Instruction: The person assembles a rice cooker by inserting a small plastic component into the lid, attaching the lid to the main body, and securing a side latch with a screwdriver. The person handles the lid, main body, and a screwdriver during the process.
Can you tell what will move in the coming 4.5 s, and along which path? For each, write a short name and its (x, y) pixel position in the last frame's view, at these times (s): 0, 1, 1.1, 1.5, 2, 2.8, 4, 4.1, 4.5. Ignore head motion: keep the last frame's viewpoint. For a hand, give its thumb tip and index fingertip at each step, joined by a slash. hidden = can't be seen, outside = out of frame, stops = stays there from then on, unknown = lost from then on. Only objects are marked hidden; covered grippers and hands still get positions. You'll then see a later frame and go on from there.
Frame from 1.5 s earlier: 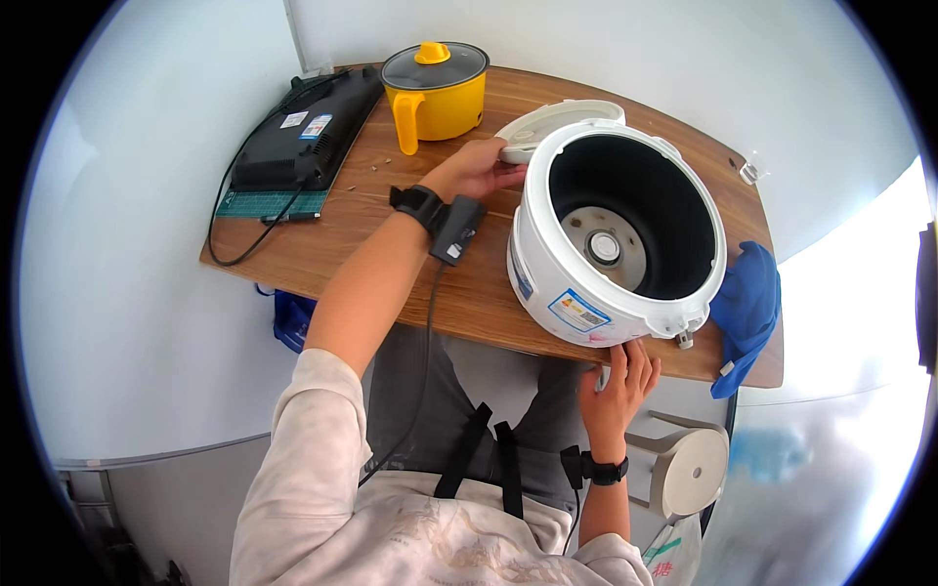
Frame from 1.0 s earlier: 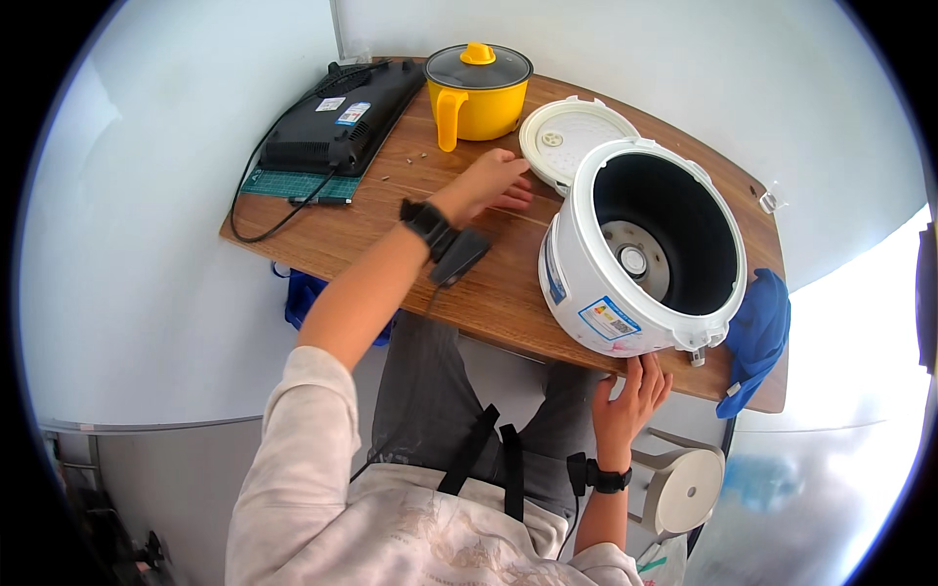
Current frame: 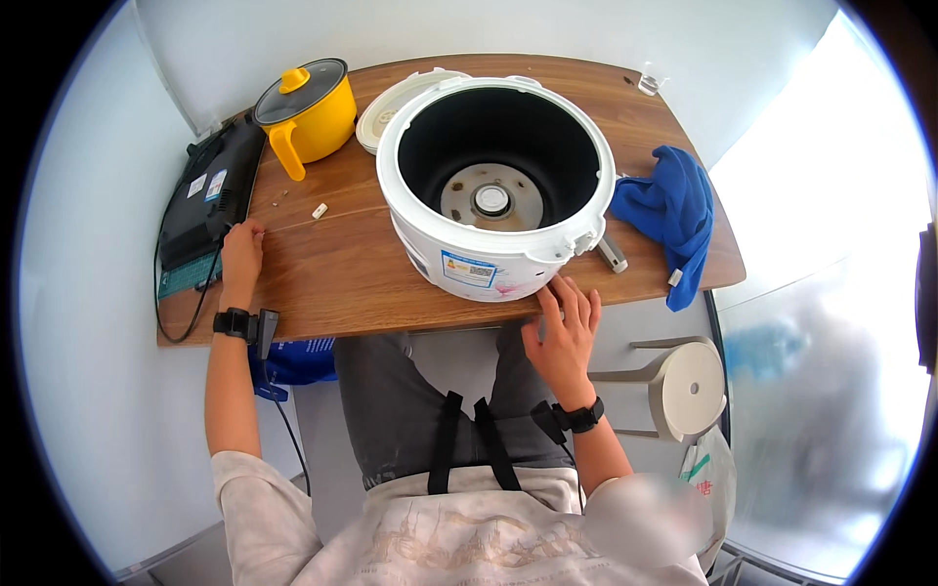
white plastic latch cover: hidden hidden hidden hidden hidden hidden (578, 306) (572, 301) (552, 271)
left hand: (257, 234)/(256, 231) (287, 254)/(284, 250) (284, 250)/(281, 248) (279, 217)/(278, 214) (282, 192)/(281, 191) (286, 210)/(278, 207) (396, 311)/(386, 300) (422, 310)/(412, 299) (499, 285)/(503, 271)
right hand: (540, 320)/(540, 283) (544, 318)/(545, 283) (545, 318)/(546, 283) (547, 319)/(548, 285) (540, 322)/(541, 285) (611, 178)/(615, 173) (579, 315)/(595, 291) (567, 310)/(585, 281) (554, 269)/(594, 248)

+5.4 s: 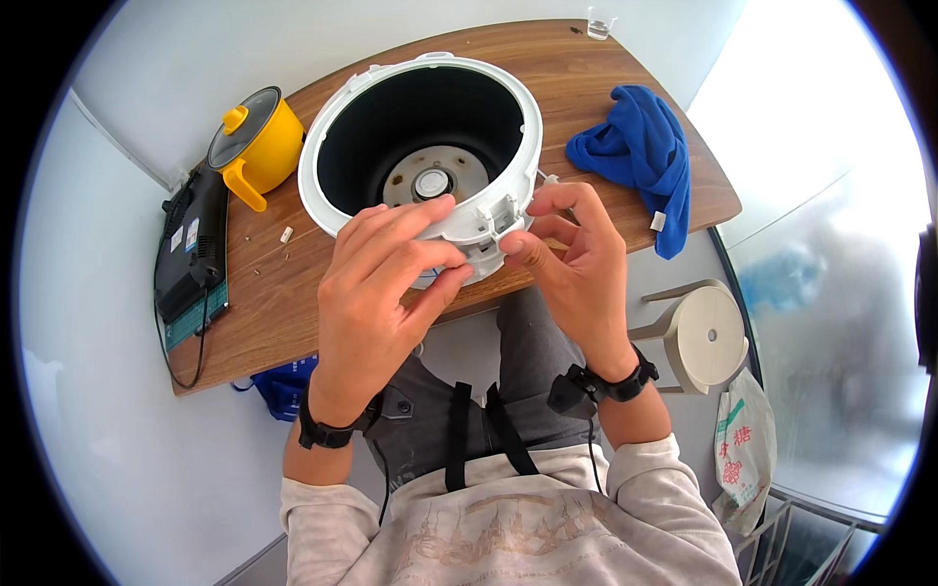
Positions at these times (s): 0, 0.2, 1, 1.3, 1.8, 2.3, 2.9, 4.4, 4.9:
white plastic latch cover: (495, 246) (493, 244) (488, 241) (487, 244) (490, 237) (489, 238) (488, 216) (427, 195) (429, 196)
left hand: (457, 272)/(444, 259) (456, 270)/(443, 259) (451, 264)/(443, 255) (451, 259)/(440, 253) (453, 266)/(439, 258) (455, 268)/(438, 262) (448, 260)/(433, 265) (434, 238)/(413, 230) (435, 240)/(418, 240)
right hand: (493, 241)/(527, 211) (496, 232)/(524, 212) (492, 239)/(520, 213) (480, 254)/(518, 216) (503, 249)/(526, 227) (518, 227)/(529, 210) (502, 229)/(530, 194) (442, 212)/(467, 172) (441, 241)/(451, 232)

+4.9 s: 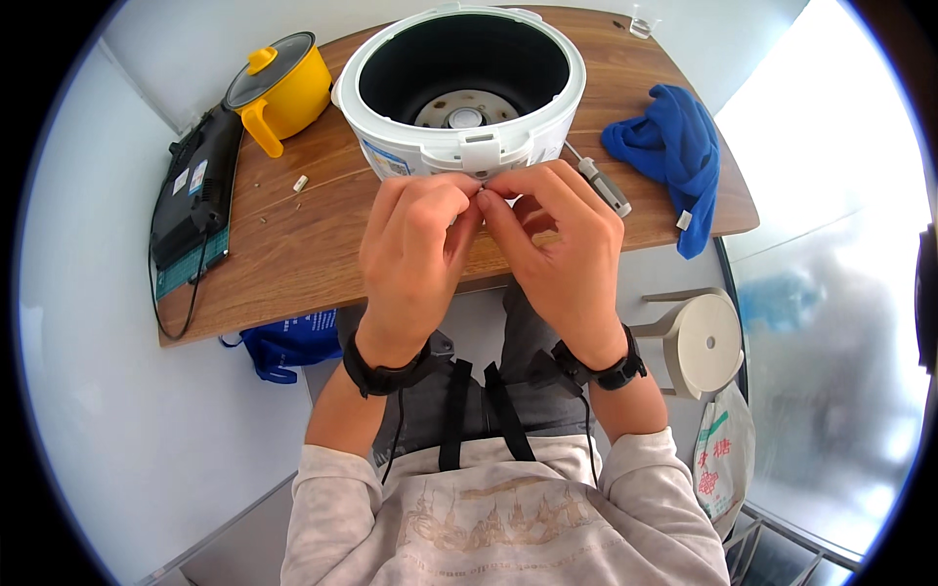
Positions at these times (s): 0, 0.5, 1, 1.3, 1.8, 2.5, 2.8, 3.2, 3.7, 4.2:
small metal screw: (481, 189) (483, 179) (480, 177) (488, 179) (494, 179) (501, 179) (503, 179) (500, 179) stops
left hand: (475, 200)/(466, 194) (446, 190)/(440, 174) (456, 178)/(472, 127) (461, 179)/(475, 127) (469, 182)/(480, 133) stops
right hand: (484, 201)/(496, 193) (487, 195)/(497, 183) (489, 191)/(499, 182) (497, 186)/(513, 178) (510, 190)/(508, 182) (506, 185)/(513, 178) (507, 183)/(514, 179) (507, 183)/(517, 177) (502, 184)/(511, 177) (501, 189)/(505, 180)

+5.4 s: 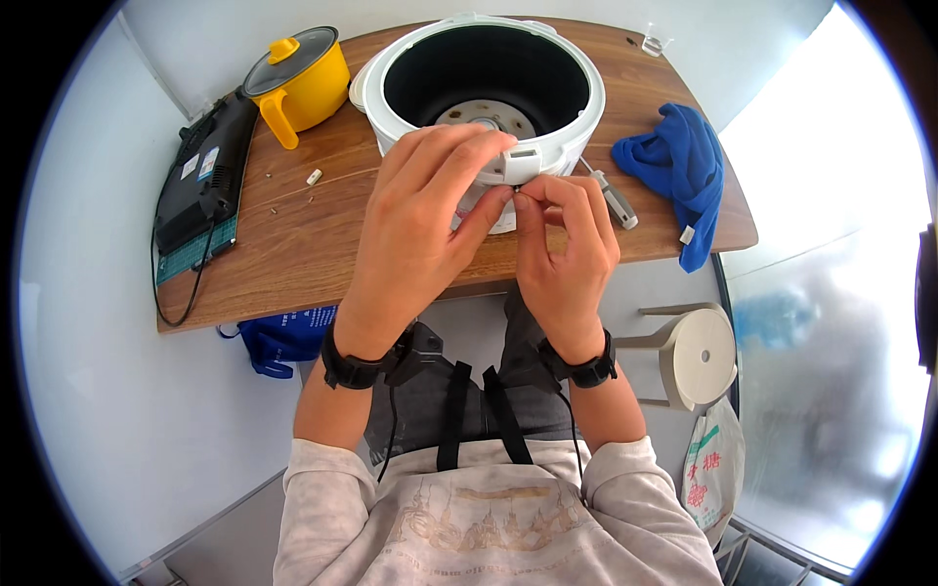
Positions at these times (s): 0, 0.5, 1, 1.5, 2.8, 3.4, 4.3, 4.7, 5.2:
white rice cooker body: (484, 122) (484, 122) (483, 122) (484, 121) (483, 122) (482, 124) (491, 107) (495, 96) (508, 92)
white plastic latch cover: (520, 164) (523, 161) (520, 161) (522, 160) (523, 162) (519, 159) (526, 124) (529, 108) (518, 108)
gray-handled screwdriver: (601, 180) (601, 180) (601, 180) (601, 180) hidden hidden (598, 181) (635, 193) (585, 245)
small metal screw: (517, 189) (520, 186) (518, 186) (520, 185) (520, 185) (519, 182) hidden hidden (540, 130)
left hand: (491, 188)/(505, 140) (495, 187)/(504, 139) (494, 185)/(506, 136) (493, 184)/(507, 137) (498, 188)/(510, 140) (496, 182)/(503, 138) (520, 145)/(515, 106) (524, 129)/(519, 93) (513, 129)/(500, 93)
right hand: (518, 194)/(529, 189) (523, 192)/(532, 184) (522, 191)/(530, 185) (522, 191)/(530, 185) (522, 187)/(557, 176) (522, 187)/(542, 184) (602, 208)/(620, 202) (628, 225)/(647, 222) (577, 276)/(606, 270)

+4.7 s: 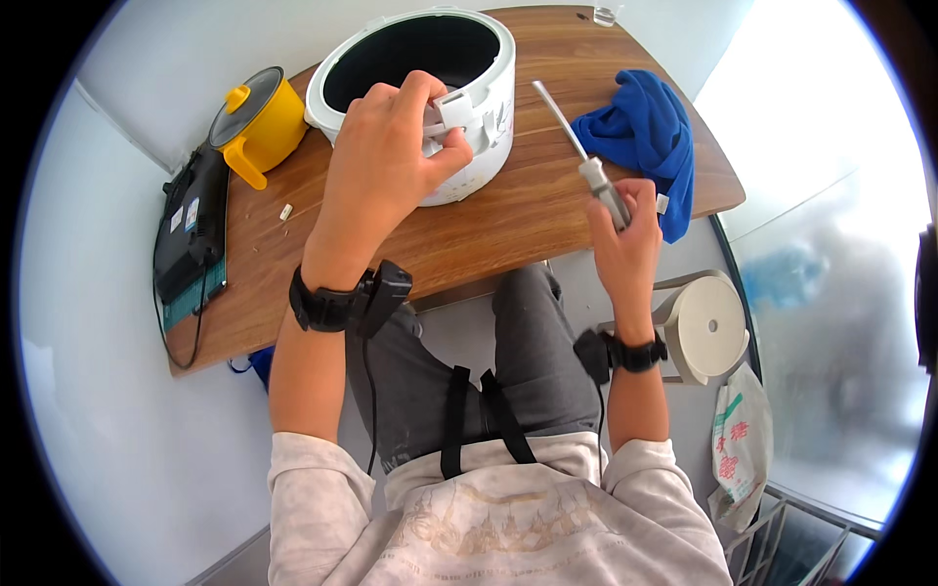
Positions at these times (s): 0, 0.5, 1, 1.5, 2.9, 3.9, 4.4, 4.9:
gray-handled screwdriver: (594, 171) (541, 235) (535, 240) (546, 242) (571, 236) (575, 220) (562, 231) (494, 266)
right hand: (592, 206)/(613, 199) (542, 268)/(571, 257) (535, 269)/(559, 258) (544, 269)/(564, 262) (572, 268)/(581, 229) (595, 247)/(581, 216) (570, 261)/(571, 218) (481, 293)/(501, 273)

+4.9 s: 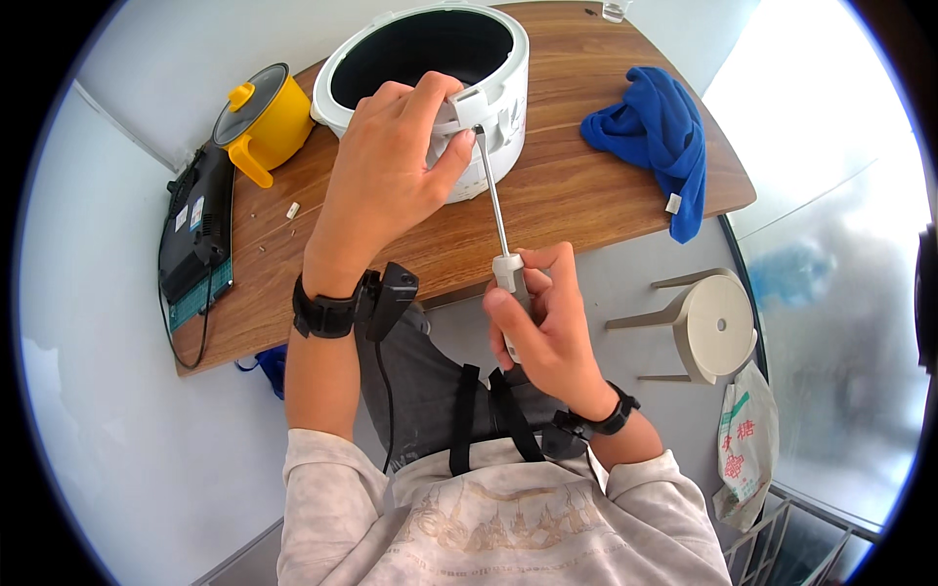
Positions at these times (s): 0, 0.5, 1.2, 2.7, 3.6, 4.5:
white rice cooker body: (427, 103) (427, 102) (418, 103) (371, 143) stops
white plastic latch cover: (471, 108) (470, 109) (442, 99) (313, 155) (323, 161) (329, 160)
gray-handled screwdriver: (507, 268) (543, 261) (641, 218) outside (333, 23) (338, 9)
small metal screw: (479, 130) (479, 130) (454, 108) (328, 140) stops
left hand: (467, 135)/(457, 100) (473, 138)/(460, 94) (453, 127)/(446, 67) (349, 146)/(305, 120) (351, 146)/(336, 120) (363, 149)/(339, 121)
right hand: (493, 295)/(514, 275) (537, 287)/(548, 255) (641, 268)/(671, 232) unknown

